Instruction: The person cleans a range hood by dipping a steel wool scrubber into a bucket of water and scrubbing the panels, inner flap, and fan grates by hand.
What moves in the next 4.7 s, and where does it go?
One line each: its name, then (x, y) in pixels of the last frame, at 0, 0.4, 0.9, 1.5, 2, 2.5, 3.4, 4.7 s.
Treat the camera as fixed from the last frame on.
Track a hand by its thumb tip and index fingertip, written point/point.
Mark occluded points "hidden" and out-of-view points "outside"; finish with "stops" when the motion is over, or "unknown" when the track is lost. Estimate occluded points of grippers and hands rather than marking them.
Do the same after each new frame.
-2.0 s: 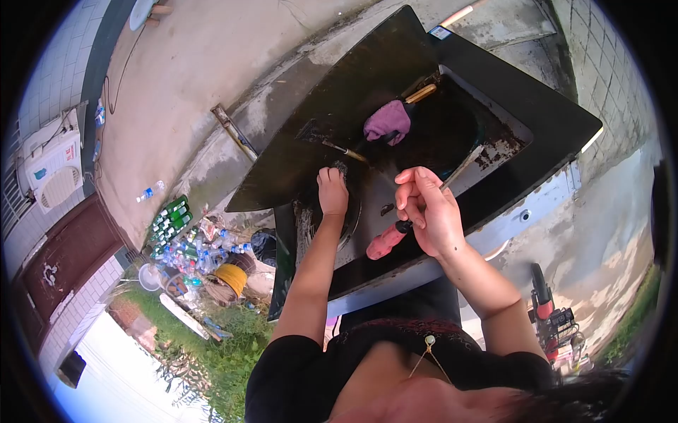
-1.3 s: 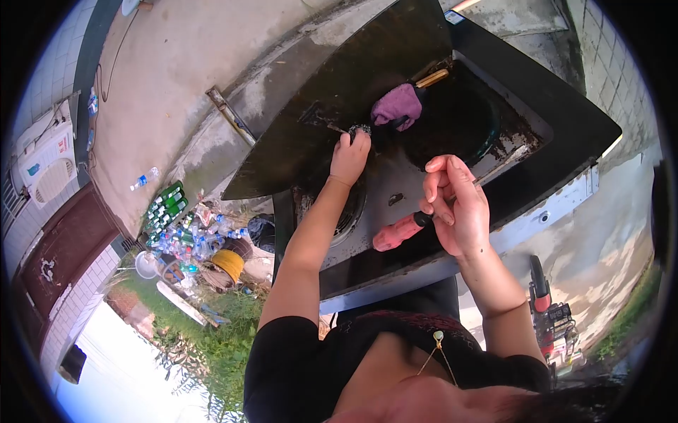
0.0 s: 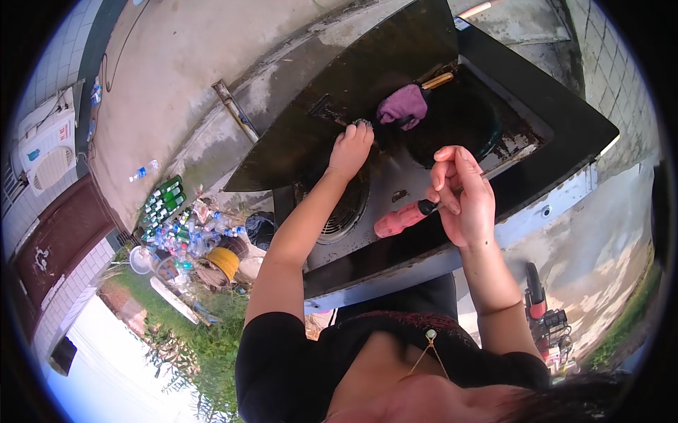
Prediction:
steel wool scrubber: (361, 127) (353, 156) (367, 143) (344, 138) (318, 241) (389, 372) (493, 174) (537, 245)
red-handled flathead screwdriver: (445, 198) (448, 193) (440, 197) (441, 192) (399, 222) (401, 348) (453, 218) (505, 261)
left hand: (365, 141)/(367, 126) (357, 159)/(351, 147) (371, 140)/(366, 132) (347, 132)/(341, 130) (299, 234)/(329, 208) (390, 379)/(397, 351) (453, 235)/(456, 219) (500, 282)/(509, 263)
right hand: (464, 149)/(441, 155) (466, 146)/(443, 152) (460, 151)/(434, 157) (456, 146)/(431, 154) (403, 178)/(377, 188) (392, 384)/(405, 340) (492, 176)/(494, 173) (543, 252)/(543, 233)

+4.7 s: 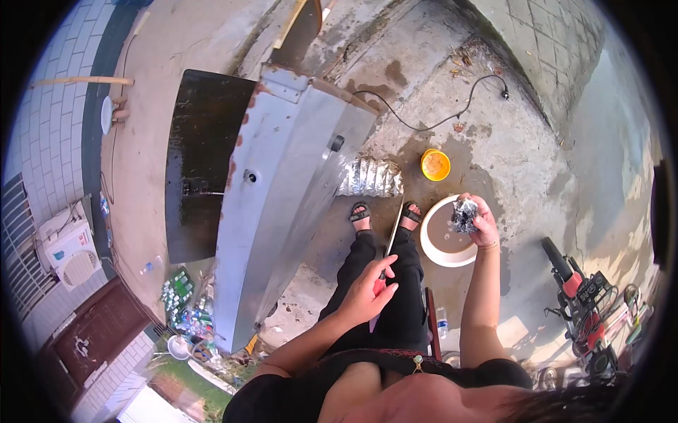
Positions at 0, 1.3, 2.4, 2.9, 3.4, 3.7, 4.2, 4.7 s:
steel wool scrubber: (463, 216) (173, 223) (172, 245) (173, 245) (183, 253) (180, 248) (182, 221) (201, 194)
red-handled flathead screwdriver: (387, 257) (204, 351) (211, 346) (211, 347) (213, 348) (212, 348) (214, 350) (216, 352)
left hand: (393, 287)/(394, 258) (205, 351)/(206, 351) (211, 345)/(210, 345) (211, 345)/(210, 345) (213, 345)/(211, 345) stops
right hand: (475, 220)/(467, 196) (178, 225)/(174, 227) (183, 250)/(179, 253) (179, 247)/(177, 248) (189, 256)/(187, 257) (186, 251)/(184, 252) (189, 225)/(186, 226) (201, 199)/(197, 188)

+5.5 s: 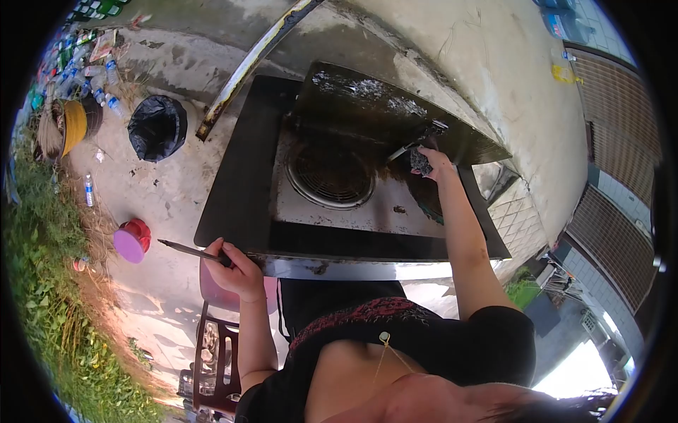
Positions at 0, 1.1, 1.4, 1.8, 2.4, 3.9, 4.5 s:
steel wool scrubber: (421, 162) (420, 142) (423, 153) (422, 151) (419, 152) (415, 142) (411, 141)
right hand: (420, 143)/(417, 148) (414, 149)/(415, 143) (427, 141)/(427, 144) (421, 143)/(425, 140) (418, 142)/(421, 144) (421, 127)/(421, 131) (421, 135)/(415, 138)

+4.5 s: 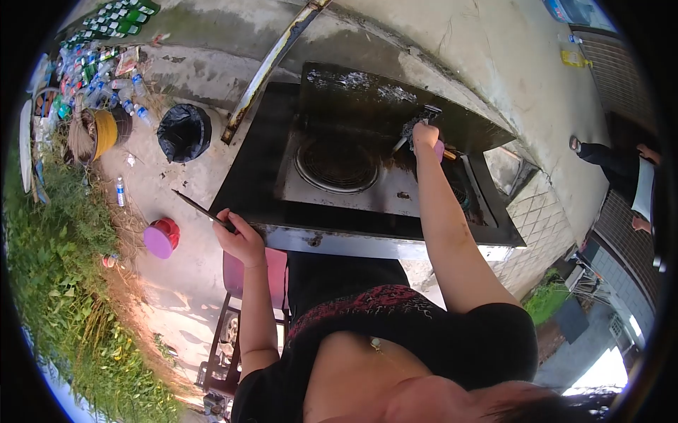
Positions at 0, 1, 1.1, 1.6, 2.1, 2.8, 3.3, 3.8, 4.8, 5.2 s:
steel wool scrubber: (412, 130) (411, 104) (400, 98) (387, 111) (318, 85) (391, 99) (400, 105) (404, 117) (418, 139) (410, 129)
right hand: (420, 123)/(416, 127) (407, 101)/(412, 97) (395, 109)/(394, 105) (386, 120)/(379, 112) (322, 97)/(309, 87) (394, 113)/(383, 99) (403, 117)/(393, 106) (396, 128)/(389, 117) (414, 144)/(417, 132) (427, 123)/(427, 125)

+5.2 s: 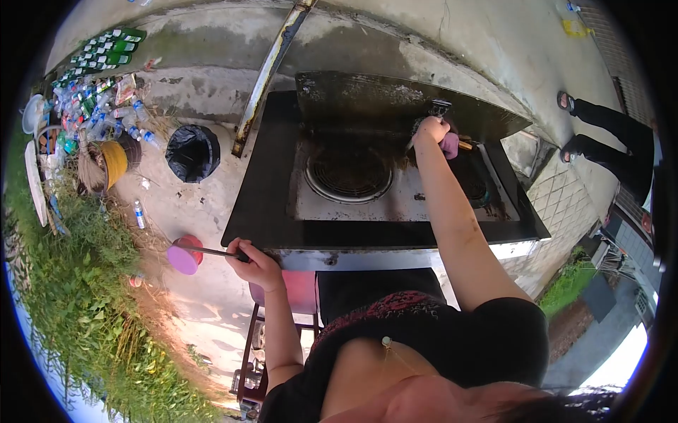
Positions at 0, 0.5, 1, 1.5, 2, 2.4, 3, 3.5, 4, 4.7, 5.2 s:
steel wool scrubber: (421, 126) (429, 119) (429, 122) (431, 122) (420, 135) (415, 127) (421, 127) (435, 126) (405, 156) (419, 133) (434, 128)
right hand: (437, 118)/(438, 119) (427, 112)/(433, 113) (422, 115)/(433, 116) (425, 114)/(436, 119) (420, 128)/(429, 130) (409, 118)/(431, 122) (421, 117)/(432, 117) (428, 130)/(432, 121) (407, 144)/(413, 143) (425, 122)/(427, 119) (438, 125)/(439, 122)

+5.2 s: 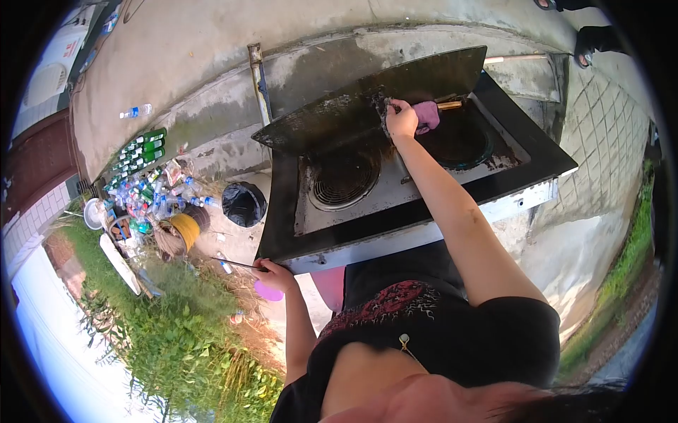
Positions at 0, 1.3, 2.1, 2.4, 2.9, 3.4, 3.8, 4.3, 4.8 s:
steel wool scrubber: (387, 111) (389, 111) (374, 115) (377, 114) (389, 120) (381, 122) (378, 138) (352, 142) (317, 110)
red-handled flathead screwdriver: (251, 266) (251, 263) (250, 266) (253, 273) (257, 277) (259, 278) (257, 276) stops
right hand: (387, 107)/(389, 103) (390, 109)/(391, 107) (381, 102)/(381, 103) (372, 107)/(383, 101) (386, 116)/(387, 109) (386, 133)/(380, 129) (376, 138)/(374, 134) (361, 149)/(351, 144) (328, 120)/(315, 118)

